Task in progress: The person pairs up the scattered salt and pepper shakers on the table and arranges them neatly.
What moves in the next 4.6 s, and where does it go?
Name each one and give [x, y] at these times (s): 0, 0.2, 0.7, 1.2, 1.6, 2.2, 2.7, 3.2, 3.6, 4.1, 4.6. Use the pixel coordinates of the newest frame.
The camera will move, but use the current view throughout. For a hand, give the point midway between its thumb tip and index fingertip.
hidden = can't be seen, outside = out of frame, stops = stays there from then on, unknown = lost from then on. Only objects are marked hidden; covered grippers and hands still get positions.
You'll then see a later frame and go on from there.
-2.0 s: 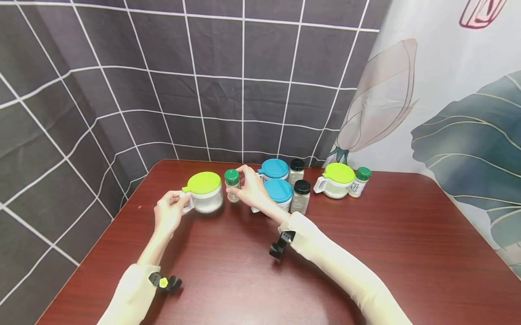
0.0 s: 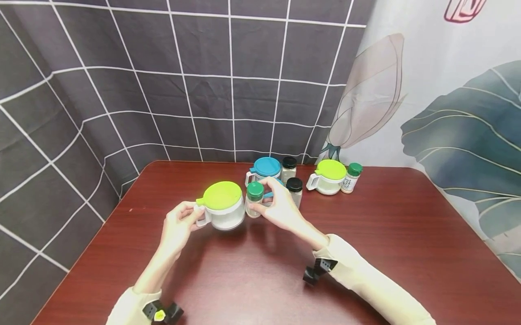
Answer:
white seasoning pot with lime-green lid: [224, 205] [229, 206] [241, 209] [257, 214] [270, 216] [290, 217] [304, 217] [314, 215] [321, 213] [324, 210] [329, 208]
clear shaker with green cap: [255, 200] [259, 199] [272, 203] [285, 208] [298, 212] [321, 209] [333, 208] [338, 208] [345, 208] [351, 205] [354, 205]
left hand: [206, 209] [210, 210] [223, 211] [239, 214] [254, 216] [274, 216] [287, 216] [299, 214] [306, 213] [311, 210] [316, 208]
right hand: [255, 196] [260, 197] [273, 201] [286, 205] [301, 208] [323, 205] [335, 205] [341, 204] [350, 202] [357, 200] [361, 199]

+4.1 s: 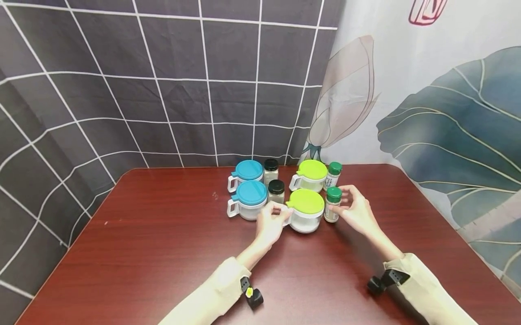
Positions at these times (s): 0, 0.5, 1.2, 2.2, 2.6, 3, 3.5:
white seasoning pot with lime-green lid: [306, 210] [310, 208] [313, 205] [318, 200] stops
clear shaker with green cap: [332, 204] [336, 203] [338, 201] [342, 199] stops
left hand: [293, 211] [298, 209] [303, 207] [308, 203] stops
right hand: [338, 199] [341, 197] [344, 196] [348, 195] stops

